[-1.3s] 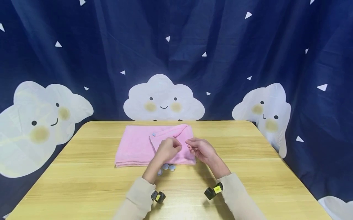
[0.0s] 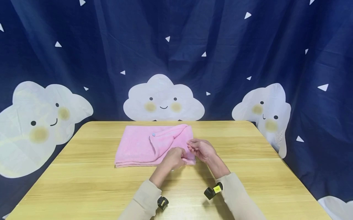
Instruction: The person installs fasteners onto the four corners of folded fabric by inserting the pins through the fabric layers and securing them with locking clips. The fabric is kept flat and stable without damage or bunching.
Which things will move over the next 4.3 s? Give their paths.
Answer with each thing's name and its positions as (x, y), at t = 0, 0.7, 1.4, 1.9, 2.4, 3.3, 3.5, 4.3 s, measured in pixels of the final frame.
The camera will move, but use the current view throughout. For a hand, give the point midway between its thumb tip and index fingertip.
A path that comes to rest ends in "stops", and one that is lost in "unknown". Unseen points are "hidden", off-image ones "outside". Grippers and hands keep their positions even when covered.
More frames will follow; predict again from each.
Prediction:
left hand: (184, 163) (181, 152) (179, 149) (182, 150) (183, 150) (180, 146) stops
right hand: (187, 143) (187, 144) (185, 147) (185, 147) (185, 146) (203, 145) (206, 150) (209, 155)

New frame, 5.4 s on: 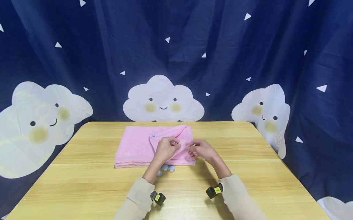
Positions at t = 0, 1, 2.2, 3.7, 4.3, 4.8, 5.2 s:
left hand: (179, 145) (181, 145) (182, 148) (182, 149) (177, 150) (172, 167) (173, 170)

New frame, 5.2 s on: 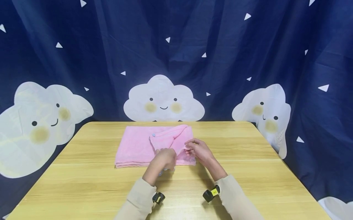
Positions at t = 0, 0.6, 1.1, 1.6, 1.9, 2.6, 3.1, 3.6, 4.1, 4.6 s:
light blue round locking clip: (172, 169) (175, 154) (178, 142) (180, 142) (181, 141) (181, 140) (182, 142) (184, 142) (184, 145) (185, 145)
left hand: (173, 170) (174, 161) (179, 142) (179, 141) (180, 140) (181, 140) (181, 142) (182, 142) (183, 144) (182, 152)

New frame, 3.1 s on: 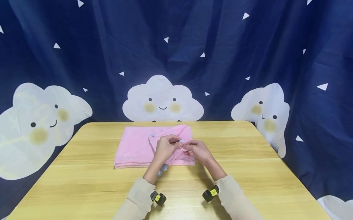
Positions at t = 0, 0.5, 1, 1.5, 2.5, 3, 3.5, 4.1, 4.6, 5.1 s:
light blue round locking clip: (181, 142) (183, 142) (183, 145) (184, 145) (171, 134) (158, 128) (155, 130) (157, 134) (156, 131) (156, 131)
left hand: (180, 142) (181, 142) (182, 145) (181, 152) (169, 137) (155, 133) (153, 134) (159, 132) (182, 154) (178, 164)
right hand: (182, 147) (183, 142) (182, 144) (183, 145) (191, 140) (191, 141) (190, 142) (185, 144) stops

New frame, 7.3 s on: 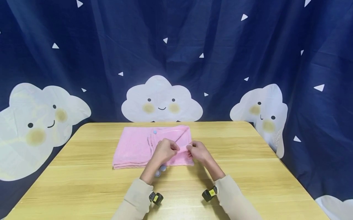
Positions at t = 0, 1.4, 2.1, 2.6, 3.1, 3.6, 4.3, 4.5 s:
small fastener pin: hidden hidden hidden hidden (203, 154) (203, 154) (187, 148) hidden
left hand: (177, 152) (181, 151) (178, 149) (177, 148) (177, 148) (177, 149) (179, 146) (179, 145)
right hand: (187, 150) (184, 147) (189, 142) (200, 149) (207, 160) (206, 159) (186, 152) (185, 150)

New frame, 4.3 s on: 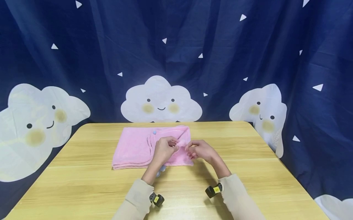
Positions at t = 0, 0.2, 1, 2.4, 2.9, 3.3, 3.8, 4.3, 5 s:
left hand: (178, 146) (178, 145) (179, 145) (181, 147) (182, 148) (181, 148) (182, 149) (178, 147) (164, 166)
right hand: (186, 152) (185, 150) (184, 149) (185, 147) (185, 148) (184, 146) stops

